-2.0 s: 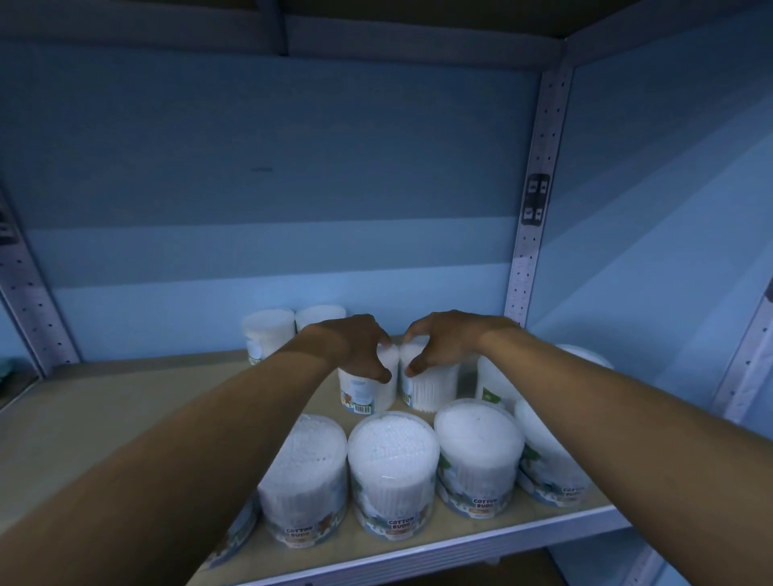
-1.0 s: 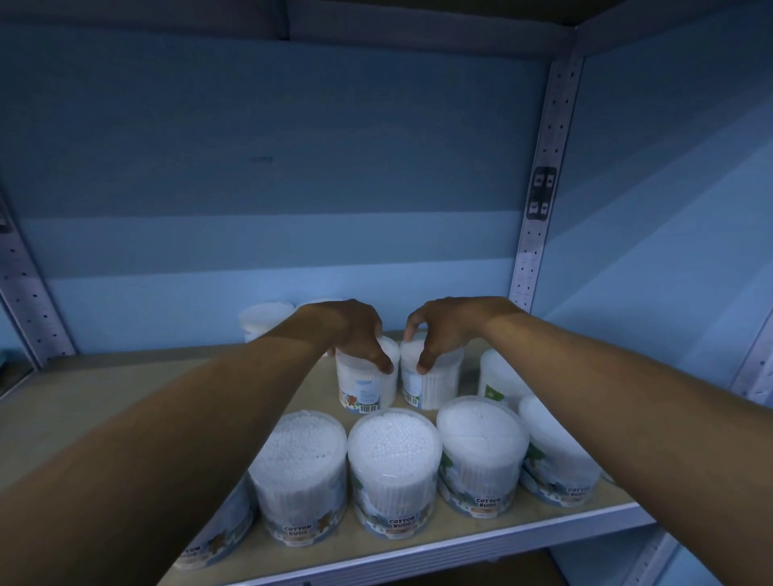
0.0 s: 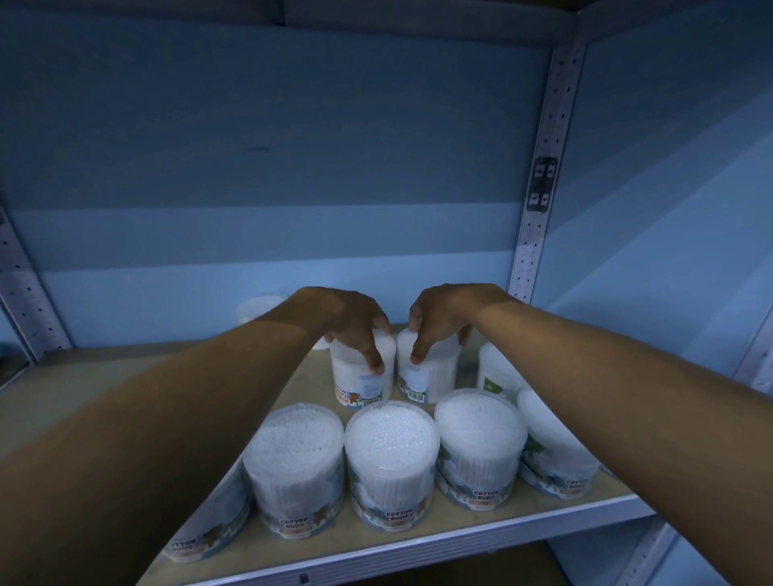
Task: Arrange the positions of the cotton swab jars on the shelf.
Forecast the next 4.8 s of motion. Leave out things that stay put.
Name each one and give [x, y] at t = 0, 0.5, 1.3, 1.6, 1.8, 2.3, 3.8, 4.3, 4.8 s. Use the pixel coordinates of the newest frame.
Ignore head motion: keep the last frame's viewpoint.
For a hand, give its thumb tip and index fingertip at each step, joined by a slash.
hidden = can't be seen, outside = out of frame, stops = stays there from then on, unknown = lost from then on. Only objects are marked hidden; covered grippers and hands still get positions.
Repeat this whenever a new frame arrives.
cotton swab jar: [362, 371] [363, 372] [364, 373] [364, 374] [363, 373] [367, 378] [374, 386] stops
cotton swab jar: [428, 367] [428, 366] [429, 368] [429, 369] [428, 368] [434, 371] [443, 377] stops
cotton swab jar: [257, 309] [257, 309] [257, 309] [257, 309] [257, 309] [257, 309] [257, 309] [257, 309] [256, 326]
cotton swab jar: [320, 342] [320, 342] [320, 342] [320, 342] [320, 342] [320, 342] [320, 342] [320, 342] [308, 319]
left hand: [387, 372]/[389, 333] [388, 361]/[388, 321] [397, 366]/[378, 331] [393, 363]/[377, 338] [394, 365]/[373, 342] [398, 372]/[372, 341] [410, 378]/[387, 345] [342, 356]/[324, 338] [284, 329]/[277, 300]
right hand: [413, 364]/[418, 331] [411, 354]/[421, 324] [424, 363]/[398, 322] [409, 363]/[406, 333] [416, 365]/[399, 331] [421, 370]/[401, 338] [429, 383]/[412, 350] [402, 354]/[391, 335] [329, 327]/[325, 297]

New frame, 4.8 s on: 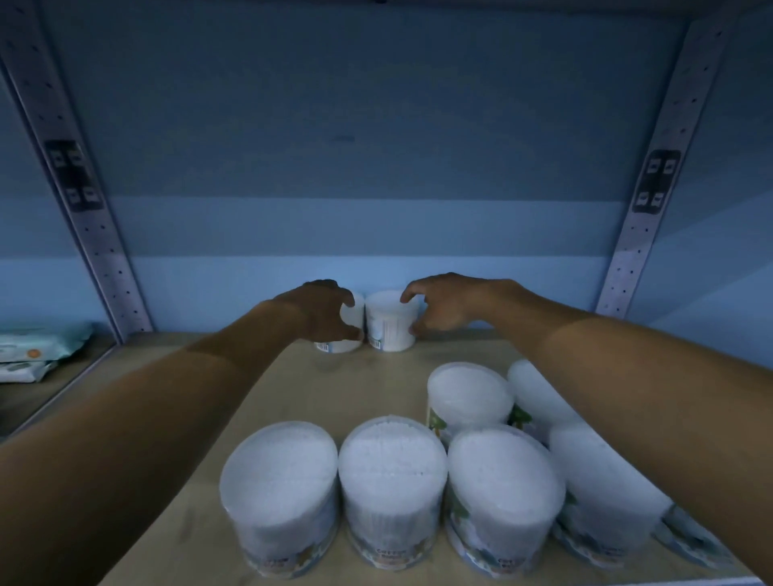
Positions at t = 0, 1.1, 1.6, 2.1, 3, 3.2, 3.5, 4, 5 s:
cotton swab jar: [342, 326] [333, 325] [324, 342] [300, 377] [291, 386] stops
cotton swab jar: [391, 321] [382, 324] [375, 340] [359, 379] [354, 390] stops
left hand: [362, 330]/[352, 297] [353, 324]/[356, 290] [345, 338]/[346, 302] [322, 380]/[328, 331] [314, 375]/[311, 334] [315, 374]/[313, 337] [314, 375]/[314, 332] [321, 371]/[314, 334] [327, 368]/[300, 340]
right hand: [411, 331]/[403, 298] [367, 318]/[367, 289] [358, 323]/[363, 302] [344, 354]/[349, 341] [342, 369]/[373, 338] [349, 375]/[365, 338] [360, 379]/[347, 330] [340, 379]/[362, 343] [357, 374]/[346, 341]

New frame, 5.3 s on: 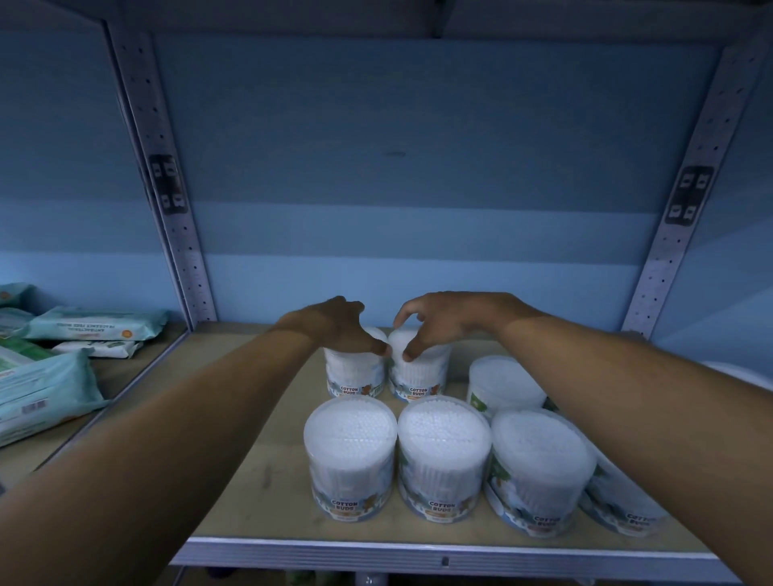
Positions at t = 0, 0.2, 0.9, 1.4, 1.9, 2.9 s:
cotton swab jar: [355, 365] [355, 365] [359, 370] [361, 376] stops
cotton swab jar: [419, 365] [418, 366] [425, 370] [433, 375] stops
left hand: [390, 347]/[362, 307] [376, 353]/[367, 320] [383, 361]/[368, 333] [389, 375]/[372, 343] [387, 374]/[368, 351] [386, 376]/[373, 342]
right hand: [403, 356]/[394, 324] [401, 360]/[395, 330] [407, 367]/[400, 337] [409, 382]/[405, 350] [410, 388]/[406, 353] [412, 378]/[412, 340]

